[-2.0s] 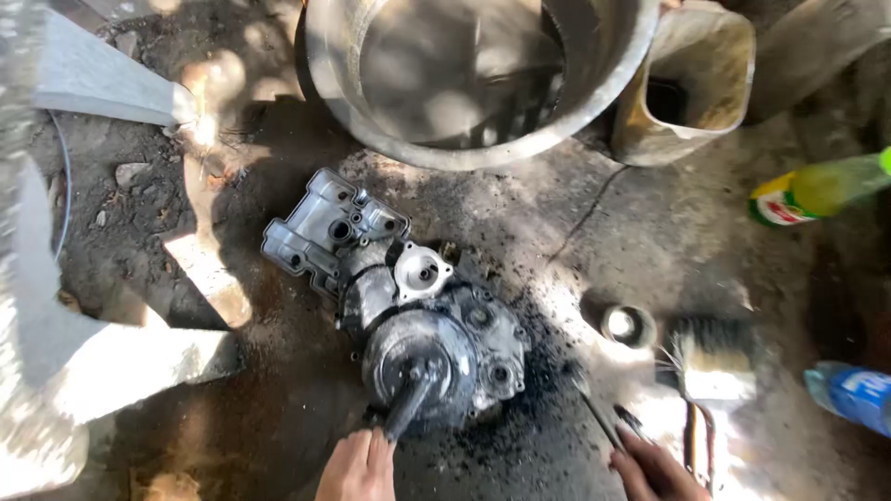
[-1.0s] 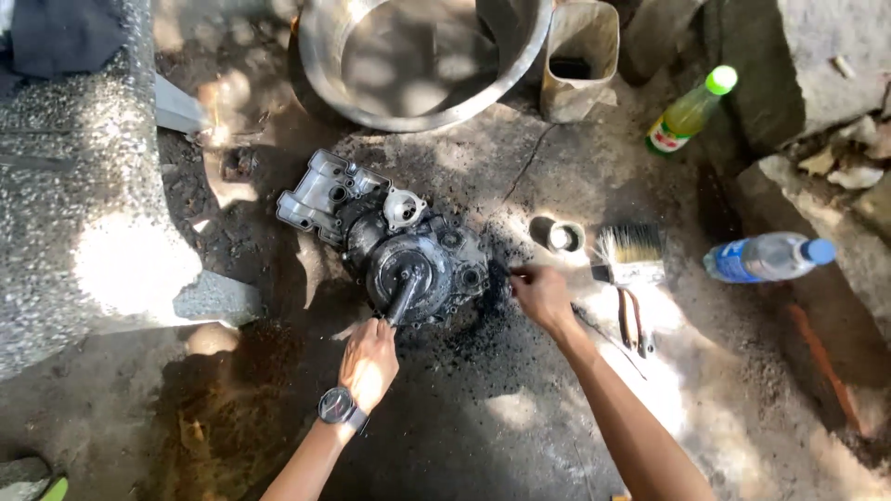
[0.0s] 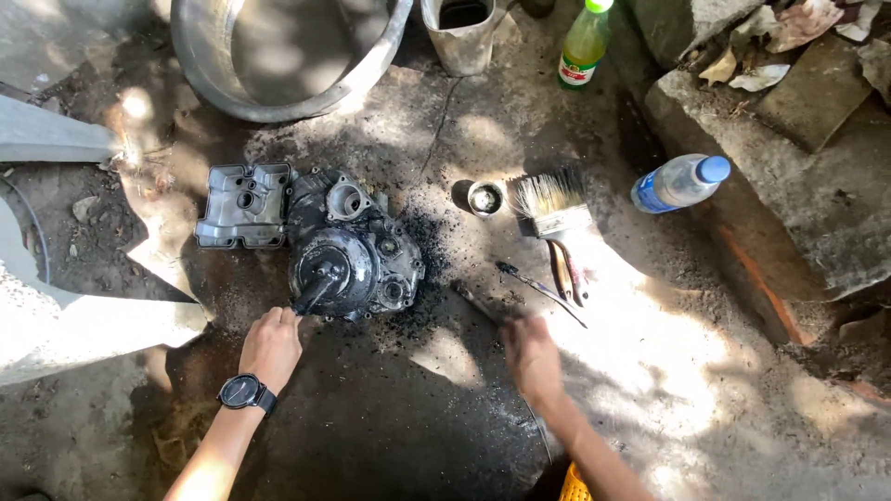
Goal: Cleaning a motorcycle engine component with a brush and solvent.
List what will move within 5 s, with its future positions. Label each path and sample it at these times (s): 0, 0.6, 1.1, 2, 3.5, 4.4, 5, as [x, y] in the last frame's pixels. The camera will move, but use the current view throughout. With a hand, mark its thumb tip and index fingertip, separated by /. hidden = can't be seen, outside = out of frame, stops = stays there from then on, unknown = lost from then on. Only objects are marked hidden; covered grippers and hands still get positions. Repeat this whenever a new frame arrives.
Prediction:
long thin dark scraping tool: [494, 317] [513, 334] stops
small wooden-handled paintbrush: [560, 262] [561, 248] [576, 260] [409, 239] [402, 240] [445, 220] [616, 308]
left hand: [298, 320]/[290, 325] [300, 319]/[293, 321] [303, 313]/[299, 317] [307, 318]/[310, 317] [326, 321]/[323, 305] [304, 309]/[310, 317] [291, 327]/[296, 324]
right hand: [511, 329]/[511, 317] [567, 272]/[586, 265] [590, 260]/[600, 245] [410, 240]/[408, 249] [391, 247]/[383, 232] [432, 224]/[424, 216] [620, 327]/[642, 310]

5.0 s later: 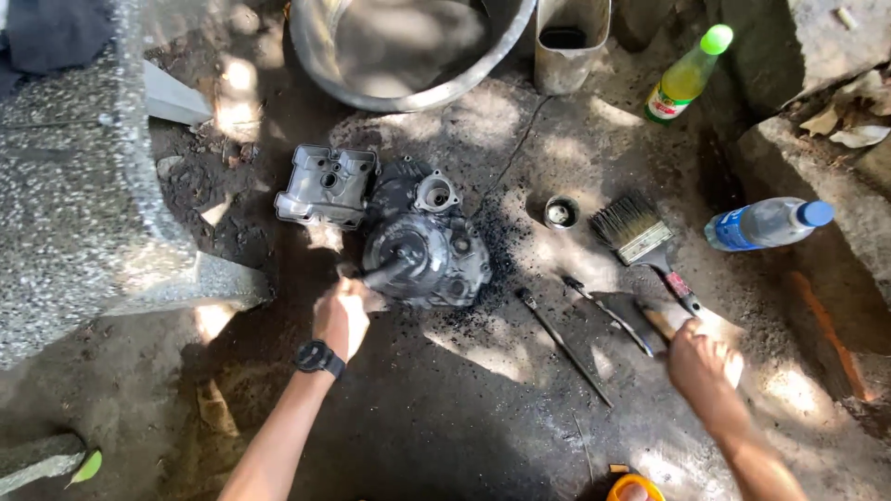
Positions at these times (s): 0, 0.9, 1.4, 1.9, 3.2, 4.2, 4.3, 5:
small wooden-handled paintbrush: [665, 328] [669, 352] stops
dirty toothbrush: [608, 315] [608, 315] [608, 315] [608, 315] [608, 306] [568, 222] [565, 222] [572, 231]
left hand: [355, 294]/[358, 292] [360, 278]/[356, 271] [347, 279]/[347, 269] [348, 279]/[345, 271] [358, 281]/[360, 282] [357, 288]/[361, 288] [358, 288]/[360, 289] [357, 290]/[357, 294]
right hand: [671, 347]/[694, 334] [587, 354]/[588, 347] [578, 364]/[587, 343] [584, 361]/[592, 353] [629, 334]/[630, 331] [580, 229]/[579, 235] [580, 229]/[577, 236] [591, 252]/[588, 242]

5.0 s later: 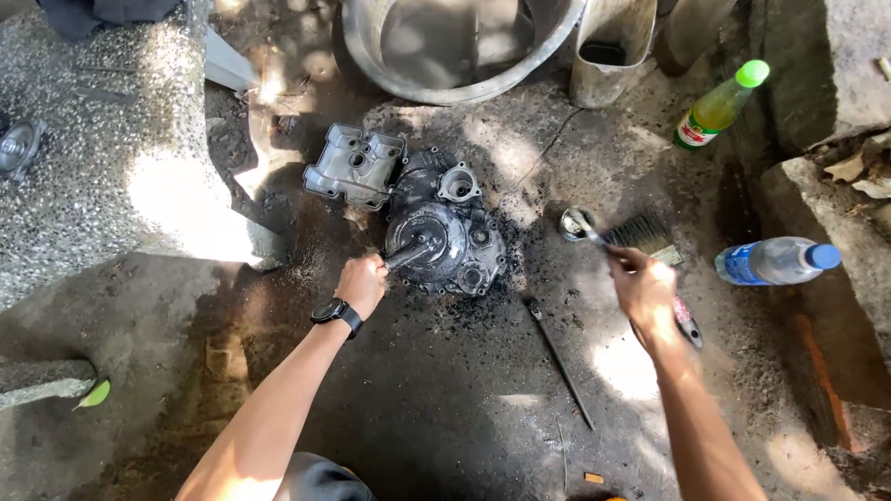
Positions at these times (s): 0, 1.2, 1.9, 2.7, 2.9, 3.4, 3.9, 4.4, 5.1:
dirty toothbrush: [599, 239] [483, 237] [485, 256] [590, 221] [589, 219] [609, 225] [492, 257] [470, 271] [478, 265]
right hand: [615, 262]/[613, 251] [495, 247]/[491, 240] [496, 260]/[486, 258] [601, 227]/[597, 234] [602, 226]/[602, 233] [628, 227]/[617, 228] [508, 275]/[501, 268] [486, 290]/[481, 281] [492, 284]/[487, 273]

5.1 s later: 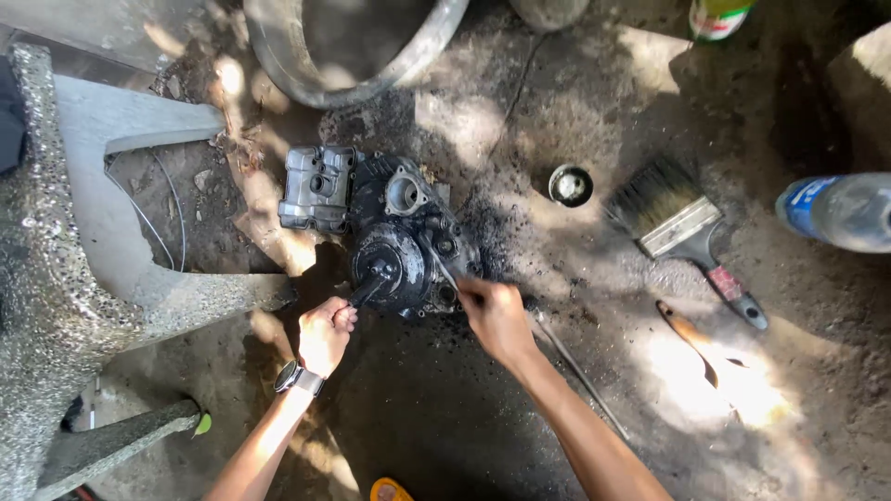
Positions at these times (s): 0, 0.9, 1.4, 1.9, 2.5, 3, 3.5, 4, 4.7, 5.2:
dirty toothbrush: [448, 274] [444, 278] [440, 297] [451, 322] [475, 284] [478, 274] [495, 262] [488, 280] [477, 212] [494, 210]
left hand: [348, 306]/[351, 307] [351, 301]/[354, 302] [350, 293]/[354, 294] [355, 290]/[358, 286] [365, 286]/[374, 286] [362, 289]/[369, 288] [367, 276]/[374, 277] [363, 285]/[371, 277] [370, 282]/[378, 283] [376, 287]/[382, 280]
right hand: [467, 295]/[461, 281] [453, 292]/[445, 280] [448, 326]/[450, 310] [462, 350]/[464, 332] [495, 307]/[495, 293] [503, 298]/[486, 276] [515, 288]/[516, 274] [507, 304]/[513, 296] [502, 212]/[499, 210] [521, 212]/[519, 205]

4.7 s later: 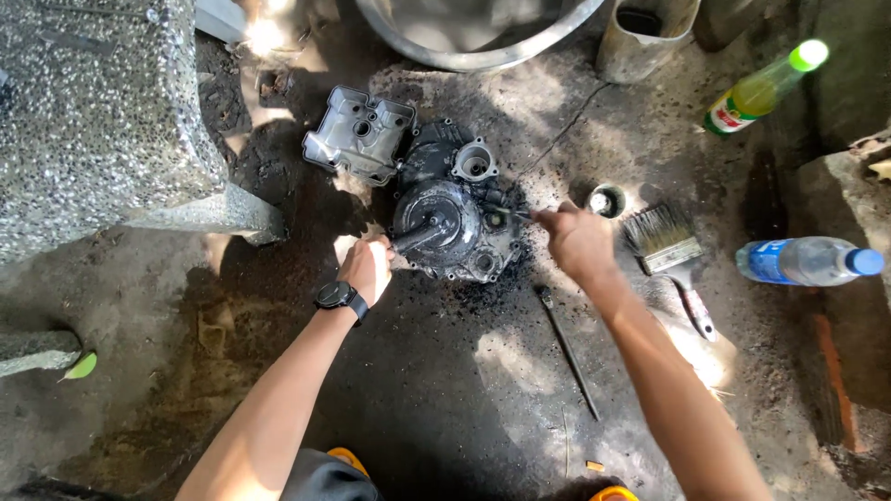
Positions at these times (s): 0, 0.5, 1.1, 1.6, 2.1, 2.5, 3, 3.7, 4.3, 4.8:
dirty toothbrush: [519, 213] [531, 215] [643, 214] [638, 202] [643, 213] [530, 208] [531, 204] [536, 200] [551, 164] [604, 228]
right hand: [546, 217]/[536, 216] [559, 221]/[551, 217] [667, 232]/[658, 230] [647, 214]/[641, 212] [659, 231]/[657, 222] [546, 221]/[541, 213] [547, 217]/[546, 216] [558, 209]/[555, 205] [566, 170]/[565, 169] [611, 236]/[620, 239]

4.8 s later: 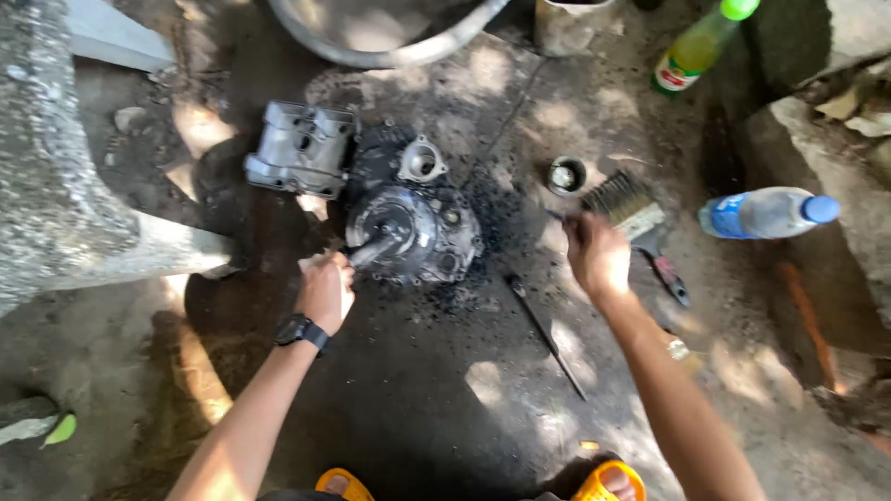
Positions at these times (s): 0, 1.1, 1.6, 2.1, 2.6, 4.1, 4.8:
long thin dark scraping tool: [547, 337] [489, 179] [489, 191] [482, 203] [495, 202] [514, 192] [490, 193]
dirty toothbrush: [557, 217] hidden [577, 250] stops
left hand: [345, 274]/[347, 274] [357, 277]/[360, 253] [358, 271]/[364, 265] [369, 270]/[374, 264] [369, 268]/[374, 259] [371, 270]/[375, 259] [366, 275]/[371, 263]
right hand: [565, 224]/[574, 226] [485, 174]/[484, 169] [464, 200]/[471, 199] [470, 193]/[474, 199] [482, 193]/[492, 197] [476, 190]/[481, 186] [458, 190]/[463, 182]

